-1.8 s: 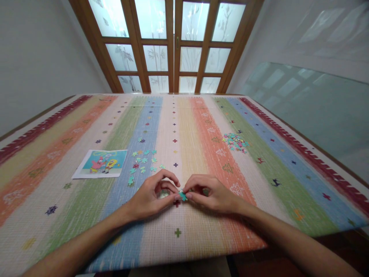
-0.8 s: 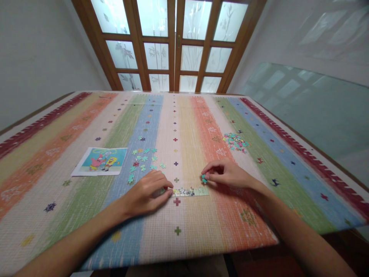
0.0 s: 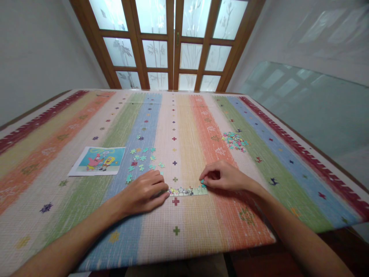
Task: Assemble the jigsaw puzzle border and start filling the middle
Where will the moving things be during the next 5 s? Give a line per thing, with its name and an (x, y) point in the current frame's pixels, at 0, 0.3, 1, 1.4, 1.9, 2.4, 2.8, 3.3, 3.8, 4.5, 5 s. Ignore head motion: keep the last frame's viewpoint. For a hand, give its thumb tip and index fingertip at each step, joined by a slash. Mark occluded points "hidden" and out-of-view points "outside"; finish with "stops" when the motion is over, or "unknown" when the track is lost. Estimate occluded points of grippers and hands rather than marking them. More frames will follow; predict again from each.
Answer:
teal jigsaw piece: (152, 149) (152, 149) (152, 149) (152, 149) (152, 149) (152, 149) (152, 149) (152, 149) (152, 149) (152, 150) (157, 166)
left hand: (168, 193)/(167, 195) (168, 193)/(167, 195) (169, 195)/(165, 193) (169, 196)/(163, 195) (162, 184)/(159, 183) (130, 157)/(132, 157) (132, 159)/(135, 158) (137, 164)/(138, 163) (142, 162)/(145, 158) (153, 160)/(155, 156) (152, 168)/(159, 168)
right hand: (207, 183)/(201, 184) (206, 182)/(202, 183) (205, 188)/(203, 184) (205, 194)/(203, 185) stops

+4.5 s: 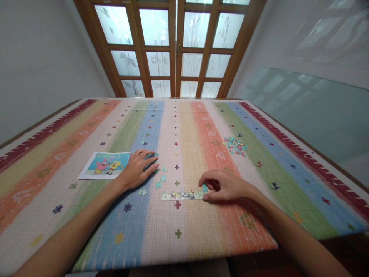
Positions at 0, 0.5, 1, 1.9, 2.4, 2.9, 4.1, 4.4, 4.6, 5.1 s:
teal jigsaw piece: (156, 155) (160, 170) (164, 191) stops
left hand: (156, 165)/(158, 160) (155, 172)/(162, 172) (160, 190)/(166, 195) (163, 190)/(165, 194) (165, 191)/(165, 194) (165, 191)/(165, 194) (157, 186)/(156, 185) (153, 181)/(153, 180) (143, 171)/(146, 172) (143, 168)/(130, 177)

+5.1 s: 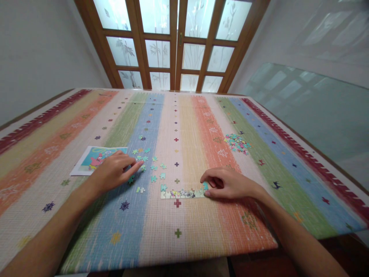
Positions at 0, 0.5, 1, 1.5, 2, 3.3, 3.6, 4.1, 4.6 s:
left hand: (142, 165)/(127, 174) (136, 156)/(125, 168) (129, 159)/(142, 156) (141, 168)/(148, 169) (152, 181)/(155, 178) (128, 158)/(133, 158) (127, 163)/(132, 164) (131, 182)/(128, 176) (131, 182)/(130, 178)
right hand: (207, 194)/(204, 187) (206, 194)/(204, 188) (209, 187)/(207, 186) (213, 182)/(210, 183) (214, 183)/(211, 184) (216, 180)/(213, 181) stops

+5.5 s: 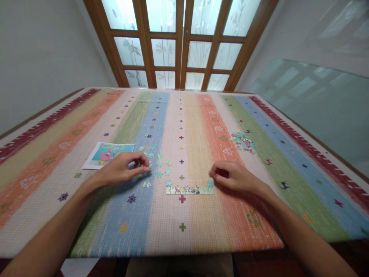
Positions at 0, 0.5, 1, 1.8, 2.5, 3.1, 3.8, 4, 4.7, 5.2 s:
teal jigsaw piece: (149, 168) (169, 178) (166, 171) (143, 151) (144, 171) (142, 175) (142, 175) hidden hidden hidden
teal jigsaw piece: (152, 147) (152, 147) (152, 147) (152, 147) (152, 147) (152, 147) (156, 153) (161, 162) (170, 177) (169, 177)
left hand: (149, 169)/(146, 171) (168, 175)/(166, 176) (165, 168)/(164, 169) (143, 148)/(141, 150) (146, 167)/(144, 169) (151, 155)/(154, 150) (154, 156)/(156, 154) (158, 162)/(160, 163) (167, 176)/(174, 178) (170, 177)/(171, 177)

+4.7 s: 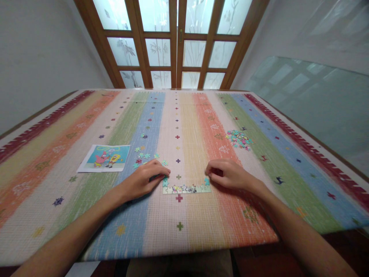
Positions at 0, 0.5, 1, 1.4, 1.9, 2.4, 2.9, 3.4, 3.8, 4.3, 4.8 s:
left hand: (164, 176)/(170, 178) (166, 177)/(168, 177) (167, 178)/(166, 178) (166, 177)/(164, 178) (166, 179)/(165, 177) (167, 177)/(164, 177) (164, 189)/(166, 184) (164, 192)/(166, 186) (166, 192)/(166, 189) (165, 192)/(164, 191) (164, 190)/(164, 186)
right hand: (212, 175)/(209, 179) (213, 176)/(210, 179) (213, 176)/(209, 179) (213, 176)/(209, 178) (213, 176)/(210, 179) (213, 176)/(209, 179) (213, 177)/(209, 179) (209, 187)/(208, 180) (209, 190)/(209, 183) stops

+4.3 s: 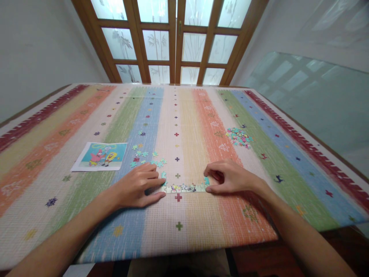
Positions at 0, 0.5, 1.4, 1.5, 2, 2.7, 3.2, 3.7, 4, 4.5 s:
teal jigsaw piece: hidden hidden (155, 173) (155, 173) (155, 173) (161, 169) (183, 187) (185, 194) (199, 175) (205, 175)
left hand: (164, 192)/(163, 190) (162, 189)/(163, 185) (130, 151)/(136, 150) (132, 153)/(136, 152) (152, 177)/(157, 173) (161, 172)/(160, 166) (181, 192)/(183, 186) (184, 201)/(188, 194) (179, 200)/(184, 182) (165, 190)/(163, 189)
right hand: (209, 188)/(209, 181) (207, 189)/(208, 181) (206, 168)/(216, 175) (205, 167)/(217, 175) (207, 165)/(220, 173) (202, 169)/(205, 176) (191, 191)/(188, 191) (188, 192)/(188, 195) (201, 172)/(202, 177) (207, 173)/(210, 178)

